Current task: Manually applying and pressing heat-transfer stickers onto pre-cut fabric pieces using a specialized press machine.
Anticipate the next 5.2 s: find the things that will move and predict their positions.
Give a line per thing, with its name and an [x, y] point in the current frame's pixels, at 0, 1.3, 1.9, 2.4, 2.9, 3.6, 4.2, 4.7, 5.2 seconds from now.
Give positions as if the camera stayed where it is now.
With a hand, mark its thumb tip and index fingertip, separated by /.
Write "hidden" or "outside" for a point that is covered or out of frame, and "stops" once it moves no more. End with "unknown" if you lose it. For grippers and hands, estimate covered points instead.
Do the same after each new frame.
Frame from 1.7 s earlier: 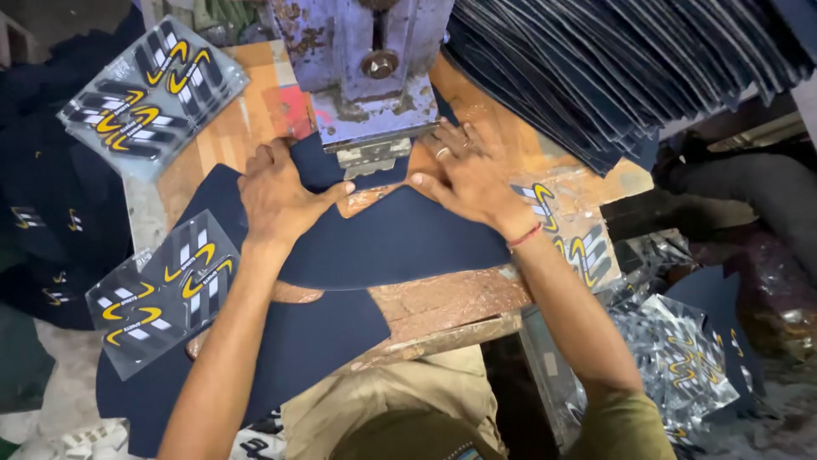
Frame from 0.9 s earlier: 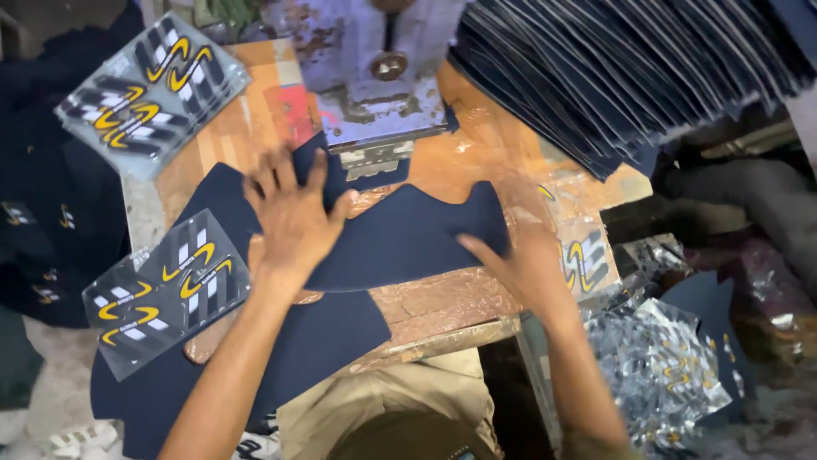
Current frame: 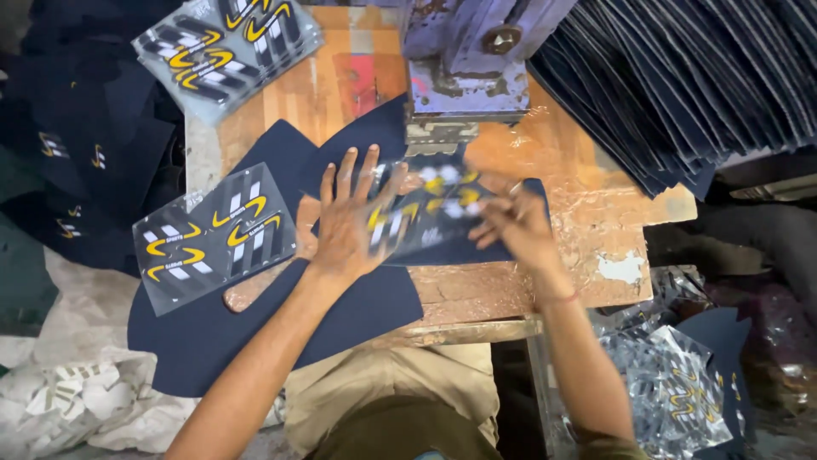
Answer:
navy fabric shoe piece: [408, 236] [431, 220] [430, 221] [429, 222] [433, 220] [447, 213] [495, 228] [433, 208] [433, 208]
clear logo transfer sheet: [214, 238] [214, 238] [214, 238] [214, 238] [214, 238] [214, 238] [214, 238] [214, 238] [258, 232]
clear logo transfer sheet: [428, 204] [470, 141] [467, 143] [469, 144] [471, 144] [496, 131] stops
left hand: [404, 221]/[402, 166] [413, 206]/[395, 148] [413, 208]/[395, 148] [414, 208]/[394, 150] [413, 211]/[396, 151] [352, 279]/[347, 250] unknown
right hand: [483, 208]/[480, 177] [520, 124]/[526, 104] [517, 125]/[522, 104] [518, 124]/[522, 105] [518, 130]/[522, 108] [518, 254]/[517, 251] [533, 273]/[524, 276] [551, 255]/[519, 264] [405, 231]/[403, 212]

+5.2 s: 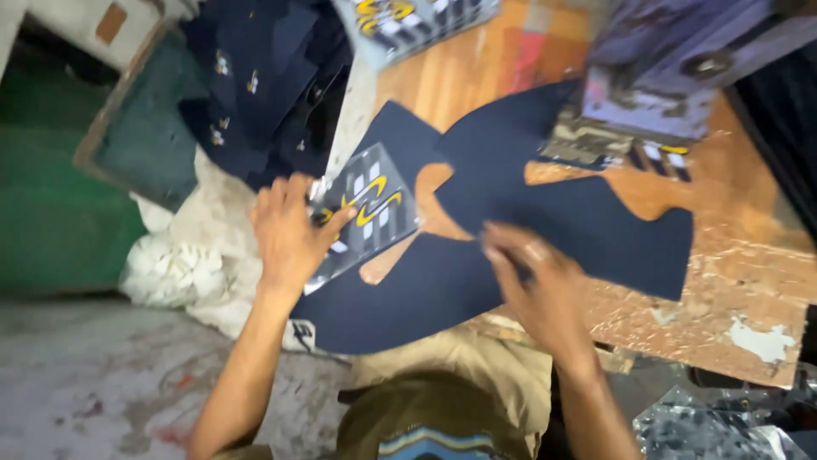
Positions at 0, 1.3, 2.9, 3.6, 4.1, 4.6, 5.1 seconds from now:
navy fabric shoe piece: [364, 300] [250, 217] hidden hidden hidden hidden hidden
navy fabric shoe piece: [549, 211] [549, 211] [391, 289] [338, 273] stops
navy fabric shoe piece: hidden hidden hidden [585, 291] [636, 251] [620, 226] [577, 197]
clear logo transfer sheet: [357, 211] [684, 253] [746, 324] [746, 324] [746, 324] [745, 317] [630, 247]
clear logo transfer sheet: [638, 156] [638, 156] [393, 194] [368, 187] stops
left hand: [350, 211]/[312, 186] [192, 233]/[179, 222] [369, 224]/[348, 177] [506, 267]/[494, 180] [515, 170]/[482, 99] [512, 181]/[494, 127] [513, 219]/[516, 156]
right hand: [494, 248]/[497, 228] [691, 265]/[742, 243] unknown

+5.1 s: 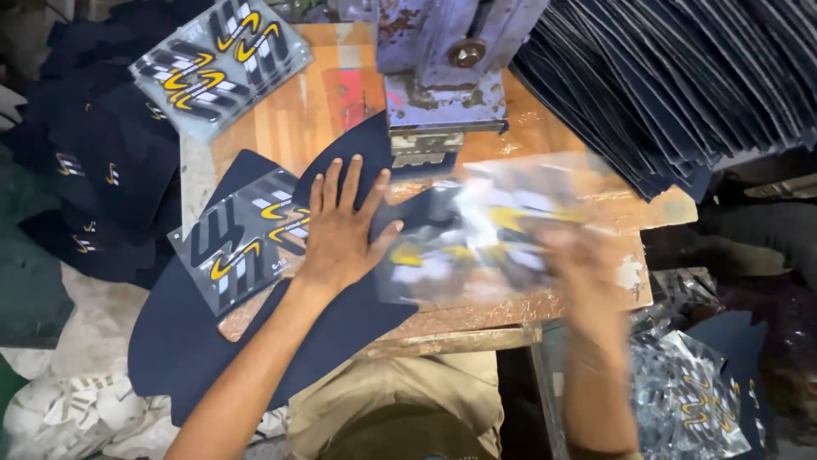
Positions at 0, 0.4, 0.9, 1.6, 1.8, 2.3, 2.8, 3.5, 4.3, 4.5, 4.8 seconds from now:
navy fabric shoe piece: [223, 358] [223, 358] [223, 358] [223, 358] [223, 358] [223, 358] [223, 358] [349, 327] [329, 329] [229, 335] [24, 174]
navy fabric shoe piece: [396, 217] [409, 231] [394, 213] [430, 214] [436, 215] [438, 218] [337, 238] stops
clear logo transfer sheet: [492, 230] [452, 151] [457, 146] [462, 153] [465, 153] stops
clear logo transfer sheet: [245, 240] [245, 240] [245, 240] [245, 240] [245, 240] [245, 240] [268, 220] [342, 243] [473, 294] [502, 241] [495, 232]
left hand: [399, 229]/[382, 171] [401, 224]/[385, 187] [403, 210]/[383, 160] [405, 214]/[386, 163] [405, 214]/[386, 164] [405, 216]/[387, 165] [285, 215]/[246, 171] [293, 261]/[270, 203] [310, 306]/[248, 230] [160, 336]/[112, 302] [153, 231]/[120, 212]
right hand: [548, 241]/[557, 216] [494, 152]/[497, 127] [509, 137]/[515, 112] [506, 136]/[511, 113] [507, 137]/[513, 113] [507, 137]/[512, 114] [516, 215]/[523, 198] [371, 245]/[393, 166] [528, 295]/[536, 304] [544, 247]/[557, 230] [545, 236]/[556, 222]

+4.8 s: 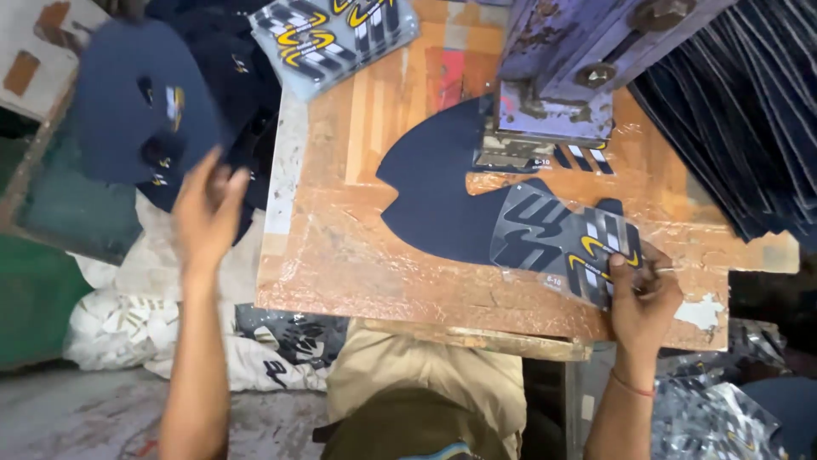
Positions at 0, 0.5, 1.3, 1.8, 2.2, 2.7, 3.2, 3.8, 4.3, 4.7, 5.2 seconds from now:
navy fabric shoe piece: [453, 211] [453, 211] [496, 224] [399, 270] [341, 301] [265, 307] stops
navy fabric shoe piece: hidden hidden hidden hidden hidden [501, 290] [488, 231] [512, 227] [478, 239] [495, 224] [488, 226]
clear logo transfer sheet: [562, 156] [562, 156] [562, 156] [408, 176] [339, 202] [309, 212] stops
clear logo transfer sheet: [332, 36] [346, 29] [631, 296] [730, 303] [730, 303] [730, 303] [730, 303] [745, 354] [473, 193] [461, 115] [455, 114]
left hand: [242, 176]/[218, 153] [357, 59]/[349, 40] [464, 130]/[444, 88] [348, 193]/[320, 173] [347, 237]/[320, 178] [483, 257]/[453, 178] [474, 174]/[431, 114] [470, 218]/[469, 168] [471, 223]/[472, 169] [472, 221]/[453, 159] [470, 220]/[451, 153]
right hand: [618, 258]/[633, 246] [792, 410]/[804, 407] [694, 303]/[709, 282] outside [736, 305]/[724, 297] [566, 281]/[590, 238] [549, 183]/[578, 145] [815, 389]/[813, 386] [540, 208]/[534, 176] [537, 169]/[539, 177] [534, 168]/[545, 148]

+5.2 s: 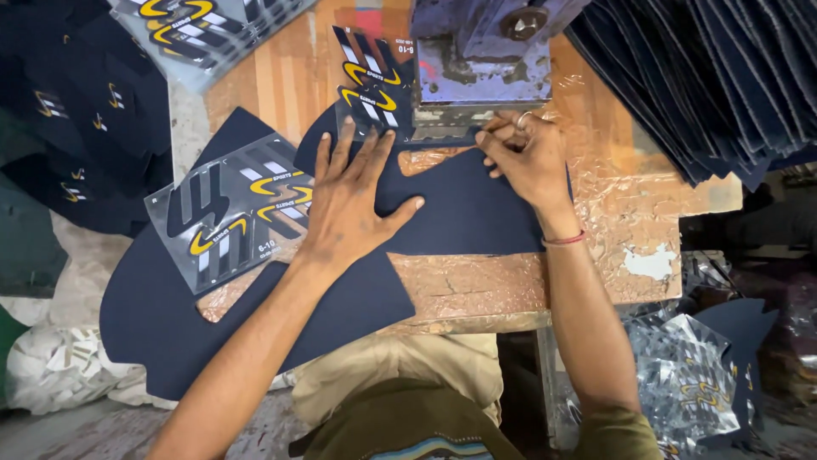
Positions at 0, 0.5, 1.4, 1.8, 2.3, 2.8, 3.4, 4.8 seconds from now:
navy fabric shoe piece: [192, 335] [192, 335] [306, 343] [350, 320] [323, 298] [43, 121] hidden hidden
navy fabric shoe piece: [434, 211] [442, 214] [395, 228] [395, 228] [395, 228] [395, 228] [395, 228] [392, 242]
clear logo transfer sheet: [230, 215] [230, 215] [309, 287] [363, 225] [509, 280] [515, 222] hidden hidden
clear logo transfer sheet: [383, 87] [388, 92] [384, 93] [384, 93] [384, 93] [384, 93] [384, 93] [338, 134]
clear logo transfer sheet: [204, 26] [204, 26] [204, 26] [204, 26] [204, 26] [204, 26] outside [616, 248]
left hand: [417, 202]/[388, 131] [421, 206]/[390, 136] [246, 302]/[209, 266] [344, 163]/[337, 192] [298, 268]/[218, 185] [154, 156]/[110, 127] [231, 26]/[223, 1] [327, 167]/[261, 89]
right hand: [480, 136]/[490, 113] [483, 138]/[488, 130] [404, 347]/[464, 213] [393, 195]/[396, 173] [549, 280]/[553, 267] [566, 232]/[577, 219] [705, 320]/[721, 313] unknown

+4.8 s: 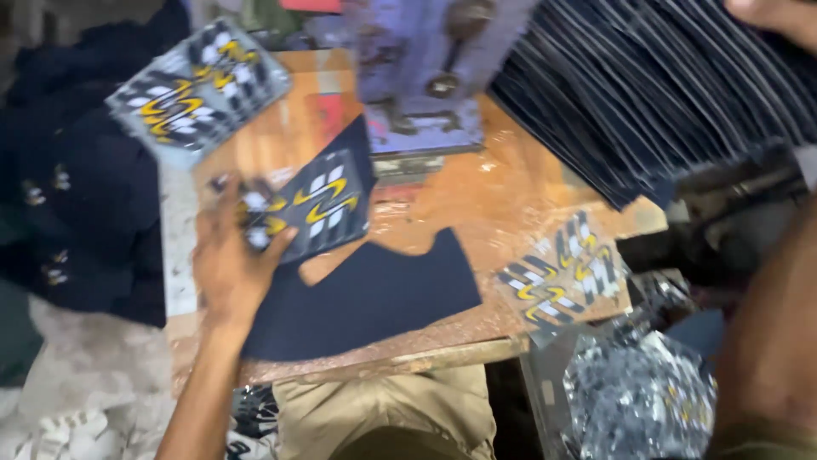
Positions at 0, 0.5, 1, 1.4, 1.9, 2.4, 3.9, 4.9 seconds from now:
navy fabric shoe piece: [351, 287] [209, 360] [169, 403] stops
navy fabric shoe piece: hidden hidden hidden [385, 323] [386, 253] [390, 239] [400, 247] [400, 247]
clear logo transfer sheet: [300, 207] [139, 294] [165, 310] stops
clear logo transfer sheet: [562, 275] [562, 275] [562, 275] [562, 275] [562, 275] [562, 275] [347, 163] [334, 154]
left hand: [293, 236]/[230, 180] [161, 318]/[38, 285] [301, 305]/[272, 222] [386, 308]/[349, 234] [362, 200]/[324, 141] [379, 223]/[353, 178] [384, 249]/[358, 204] [380, 248]/[343, 191]

